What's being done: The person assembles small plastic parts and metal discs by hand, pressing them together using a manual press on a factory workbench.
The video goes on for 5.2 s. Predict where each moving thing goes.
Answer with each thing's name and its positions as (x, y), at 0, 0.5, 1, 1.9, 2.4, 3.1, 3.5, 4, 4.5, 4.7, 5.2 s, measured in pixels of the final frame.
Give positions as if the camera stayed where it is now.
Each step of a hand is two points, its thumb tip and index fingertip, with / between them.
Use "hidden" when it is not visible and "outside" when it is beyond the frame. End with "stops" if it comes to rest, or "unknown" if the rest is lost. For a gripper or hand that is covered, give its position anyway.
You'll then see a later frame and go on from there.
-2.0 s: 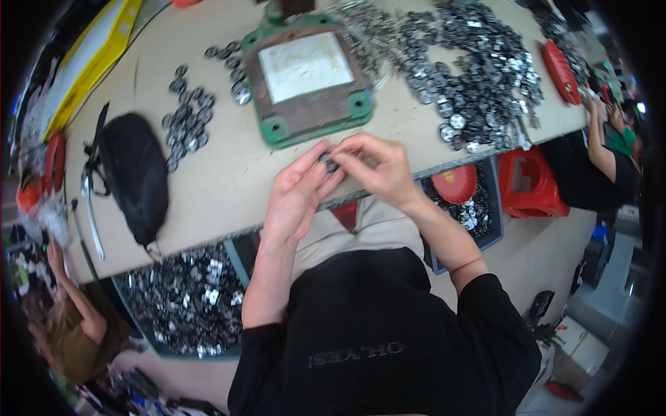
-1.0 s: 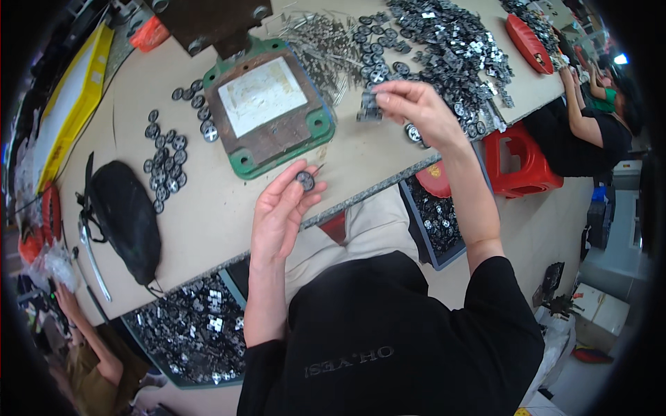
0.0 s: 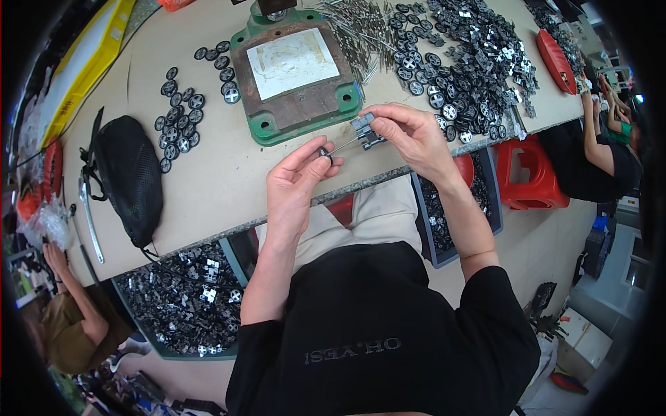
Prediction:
black and silver toy wheel: (325, 155) (329, 157) (344, 158) (331, 161) (333, 160) (337, 159) (337, 165) (316, 156) (279, 174) (281, 175) (308, 179)
thin metal axle pin: (343, 147) (347, 149) (355, 151) (355, 145) (355, 143) (355, 143) (360, 153) hidden hidden hidden (334, 159)
gray plastic chassis piece: (367, 130) (368, 128) (358, 147) (346, 152) (346, 149) (347, 148) (352, 155) (328, 145) (285, 160) (288, 161) (320, 168)
black and silver toy wheel: hidden hidden hidden (415, 90) (366, 130) (367, 132) (372, 142) (346, 152) (321, 162) (322, 161) (348, 150)
left hand: (323, 158)/(325, 137) (325, 161)/(328, 140) (340, 166)/(339, 145) (326, 162)/(333, 143) (330, 162)/(335, 141) (334, 162)/(335, 140) (332, 165)/(339, 145) (311, 160)/(318, 142) (270, 177)/(274, 158) (270, 178)/(277, 159) (303, 180)/(307, 159)
right hand: (374, 123)/(364, 114) (373, 133)/(363, 109) (361, 153)/(356, 120) (418, 89)/(419, 78) (376, 138)/(372, 126) (374, 142)/(374, 130) (378, 152)/(375, 134) (373, 139)/(370, 130) (330, 160)/(324, 138) (328, 172)/(318, 149) (354, 161)/(334, 140)

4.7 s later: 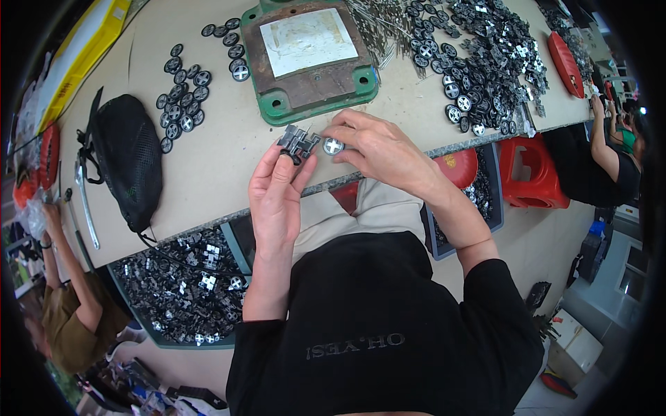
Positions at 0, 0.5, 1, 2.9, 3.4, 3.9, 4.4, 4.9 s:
black and silver toy wheel: (290, 157) (319, 162) (329, 163) (310, 35) (306, 40) (142, 255) hidden hidden
gray plastic chassis piece: (299, 142) (333, 151) (341, 152) (301, 27) (297, 31) (149, 251) hidden hidden
black and silver toy wheel: (333, 145) (363, 134) (367, 137) (310, 17) (305, 23) (155, 248) hidden hidden
left hand: (279, 159)/(286, 140) (314, 163)/(318, 141) (323, 162)/(328, 142) (305, 33)/(297, 24) (304, 34)/(291, 26) (149, 264)/(140, 253) (213, 152)/(204, 135) (238, 80)/(237, 66)
right hand: (339, 156)/(330, 132) (369, 145)/(349, 123) (373, 147)/(353, 124) unknown

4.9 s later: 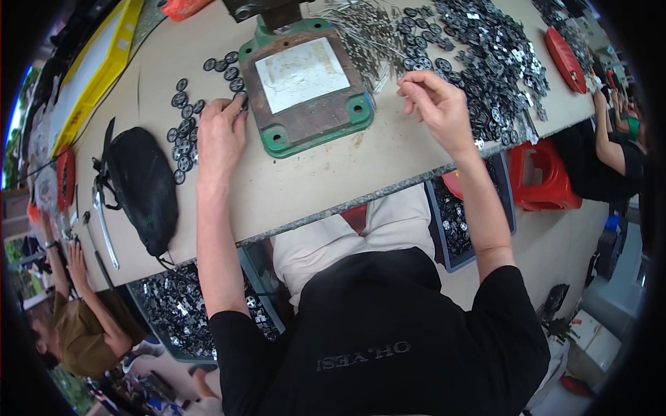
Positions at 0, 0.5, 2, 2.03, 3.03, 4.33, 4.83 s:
black and silver toy wheel: (242, 102) (247, 138) (340, 167) (339, 167) (341, 169) (346, 171) (347, 174)
thin metal axle pin: (399, 87) (381, 132) hidden hidden (357, 160) (363, 163) (363, 164)
gray plastic chassis piece: hidden hidden hidden hidden (403, 114) (384, 147) (381, 147)
left hand: (241, 114)/(240, 99) (244, 141)/(249, 124) (325, 164)/(337, 147) (324, 165)/(337, 147) (330, 169)/(339, 151) (345, 175)/(344, 154) (341, 174)/(343, 155)
right hand: (404, 88)/(398, 84) (391, 128)/(385, 123) (356, 163)/(354, 156) (356, 162)/(354, 155) (418, 123)/(406, 108) (391, 159)/(389, 129) (386, 158)/(384, 129)

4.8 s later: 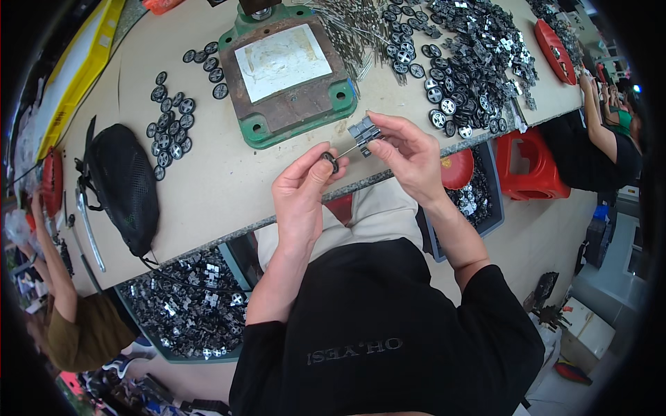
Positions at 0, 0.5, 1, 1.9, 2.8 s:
thin metal axle pin: (347, 152) (352, 153) hidden hidden (353, 140)
gray plastic chassis piece: (365, 133) (353, 146) (345, 152) stops
black and silver toy wheel: hidden hidden hidden (387, 77) (362, 130)
right hand: (370, 145)/(368, 115) (358, 159)/(354, 130) (402, 90)/(405, 70) (392, 79)/(390, 63) (369, 138)/(357, 123)

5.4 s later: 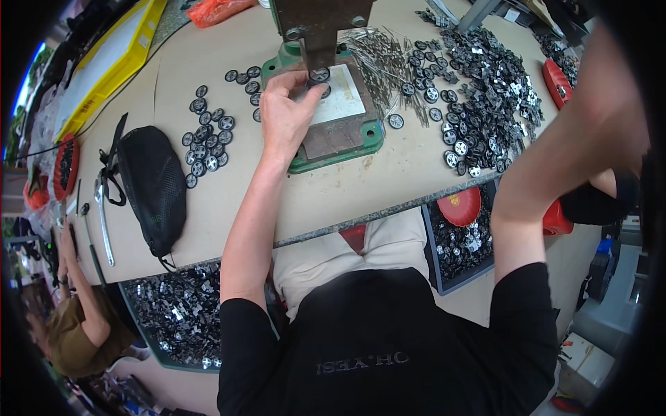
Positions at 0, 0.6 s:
black and silver toy wheel: (324, 90) (303, 96)
gray plastic chassis piece: (312, 83) (292, 89)
black and silver toy wheel: (319, 74) (298, 80)

